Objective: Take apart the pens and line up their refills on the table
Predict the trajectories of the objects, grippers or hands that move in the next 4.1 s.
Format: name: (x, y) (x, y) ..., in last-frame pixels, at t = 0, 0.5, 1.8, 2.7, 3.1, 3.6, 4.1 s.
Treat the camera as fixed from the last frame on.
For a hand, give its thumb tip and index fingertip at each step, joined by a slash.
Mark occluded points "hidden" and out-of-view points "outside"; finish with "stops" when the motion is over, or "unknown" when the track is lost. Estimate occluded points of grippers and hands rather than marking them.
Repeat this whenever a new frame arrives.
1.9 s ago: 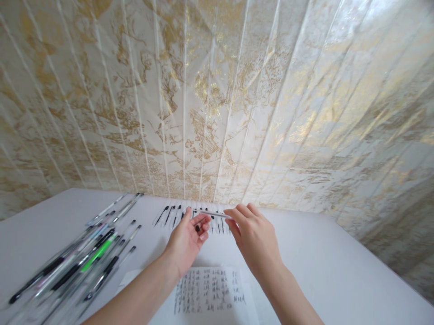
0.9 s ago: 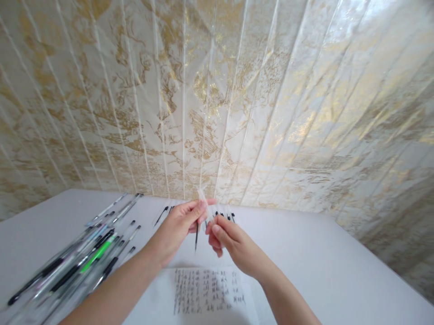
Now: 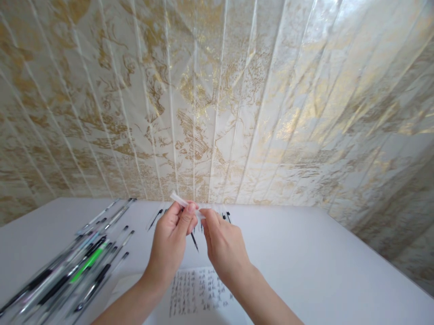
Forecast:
clear pen barrel: (187, 205) (196, 210) (228, 217) hidden hidden hidden hidden
black ink refill: (193, 238) (191, 241) (200, 233) (237, 221) stops
black pen end cap: hidden hidden hidden (199, 236) (202, 235) (219, 213) (238, 209)
left hand: (193, 204)/(197, 212) (203, 208)/(204, 214) (203, 213)/(198, 223) (202, 242)/(208, 225) (203, 233)/(209, 225) (205, 226)/(208, 222) (209, 228)/(210, 223)
right hand: (206, 223)/(196, 220) (204, 224)/(205, 227) (228, 215)/(228, 221) (240, 216)/(240, 221) (232, 214)/(229, 215) (224, 217)/(220, 216) (242, 212)/(237, 210)

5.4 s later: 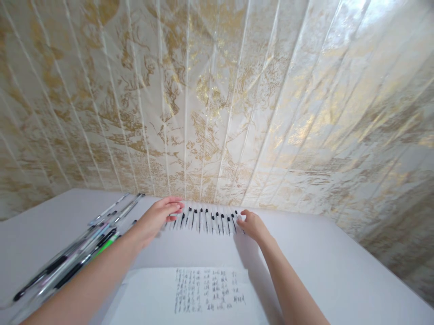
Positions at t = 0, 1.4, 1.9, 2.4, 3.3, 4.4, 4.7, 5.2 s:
clear pen barrel: (126, 208) (126, 208) (131, 204) (139, 218) (188, 301) (193, 281) (190, 273) (191, 276)
left hand: (184, 204)/(184, 201) (127, 208)/(128, 206) (128, 207)/(129, 208) unknown
right hand: (242, 221)/(242, 215) (238, 214)/(239, 210) (236, 212)/(237, 212) (245, 212)/(237, 206) (206, 268)/(207, 294) (209, 253)/(203, 287) (202, 262)/(203, 274) (204, 261)/(205, 275)

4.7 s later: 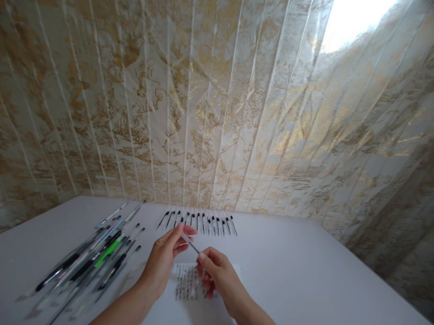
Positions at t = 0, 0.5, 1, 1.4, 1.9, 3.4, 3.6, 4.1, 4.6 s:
clear pen barrel: (193, 246) (193, 247) (196, 253) (194, 248) (195, 246) (220, 222) (245, 232) (240, 227) (242, 226)
black ink refill: hidden hidden hidden hidden hidden (161, 221) (172, 235) (177, 244) (204, 239)
left hand: (183, 225)/(191, 231) (182, 222)/(189, 226) (182, 223)/(189, 227) (183, 224)/(190, 228) (185, 226)/(190, 229) (149, 208)/(154, 206) (165, 215)/(171, 212) (176, 221)/(181, 221) (201, 214)/(207, 221)
right hand: (200, 251)/(201, 265) (202, 250)/(202, 264) (203, 249)/(202, 264) (202, 248)/(202, 265) (206, 247)/(204, 264) (230, 230)/(227, 236) (247, 226)/(246, 235) (242, 222)/(240, 226) (246, 221)/(242, 223)

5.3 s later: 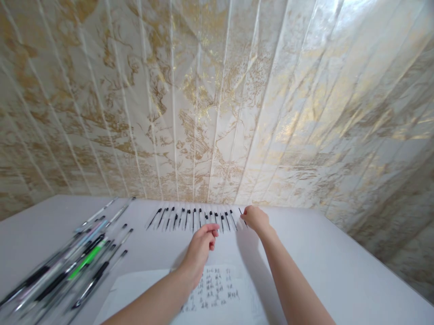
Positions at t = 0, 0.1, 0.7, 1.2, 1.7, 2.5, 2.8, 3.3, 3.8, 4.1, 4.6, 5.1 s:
black pen end cap: hidden hidden (205, 232) (230, 206) (236, 211) (234, 212) (234, 212) stops
clear pen barrel: (123, 210) (123, 210) (123, 210) (123, 210) (123, 210) (123, 210) (123, 210) (125, 206) (179, 197) (195, 211) (187, 211) (199, 215)
left hand: (214, 240)/(219, 229) (215, 249)/(221, 236) (212, 237)/(213, 229) (220, 241)/(224, 238) (221, 255)/(225, 255) (220, 257)/(224, 257) (220, 260)/(225, 259) (133, 209)/(126, 212) (180, 205)/(176, 210) (189, 195)/(199, 201) (175, 189)/(187, 200) (178, 193)/(186, 200)
right hand: (243, 215)/(246, 217) (240, 215)/(243, 214) (221, 232)/(215, 226) (235, 211)/(233, 212) (238, 212)/(240, 208) (234, 211)/(236, 209) (236, 212)/(237, 210) (243, 215)/(242, 216) (224, 209)/(218, 205) (198, 215)/(193, 231) (194, 218)/(192, 245) (194, 222)/(202, 232)

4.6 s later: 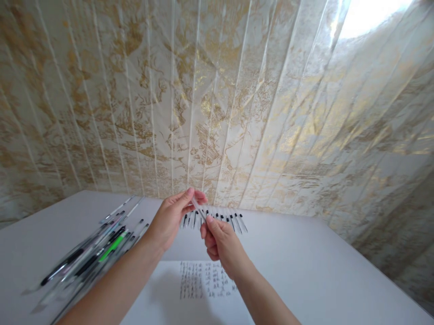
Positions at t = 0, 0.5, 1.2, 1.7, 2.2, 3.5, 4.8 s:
clear pen barrel: (199, 209) (210, 214) (203, 212) (201, 212) (204, 220) (199, 217) (250, 224)
left hand: (195, 188)/(203, 198) (196, 192)/(200, 199) (193, 192)/(198, 196) (192, 191)/(197, 195) (193, 194)/(198, 198) (187, 201)/(191, 201) (201, 208)/(204, 213)
right hand: (208, 214)/(206, 237) (207, 217)/(213, 227) (207, 218)/(211, 225) (207, 218)/(211, 228) (208, 217)/(206, 230) (210, 228)/(209, 232) (248, 221)/(248, 221)

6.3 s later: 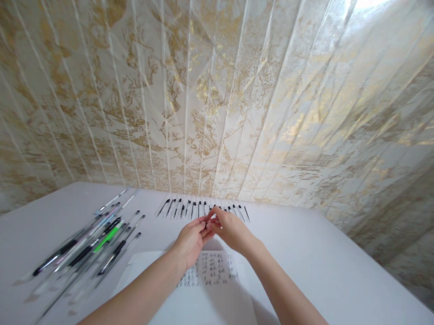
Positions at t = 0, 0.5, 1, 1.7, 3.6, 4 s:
black pen end cap: (207, 223) (246, 204) (249, 207) (246, 208) hidden (249, 207)
clear gel pen: hidden hidden hidden hidden (150, 208) (200, 219)
left hand: (207, 225)/(211, 218) (219, 228)/(221, 222) (225, 249)/(232, 247) (233, 277)/(243, 266) (161, 178)/(153, 186) (198, 191)/(210, 200)
right hand: (215, 221)/(212, 218) (243, 206)/(243, 206) (246, 208)/(247, 205) (244, 207)/(245, 204) (226, 208)/(216, 213) (201, 215)/(199, 234)

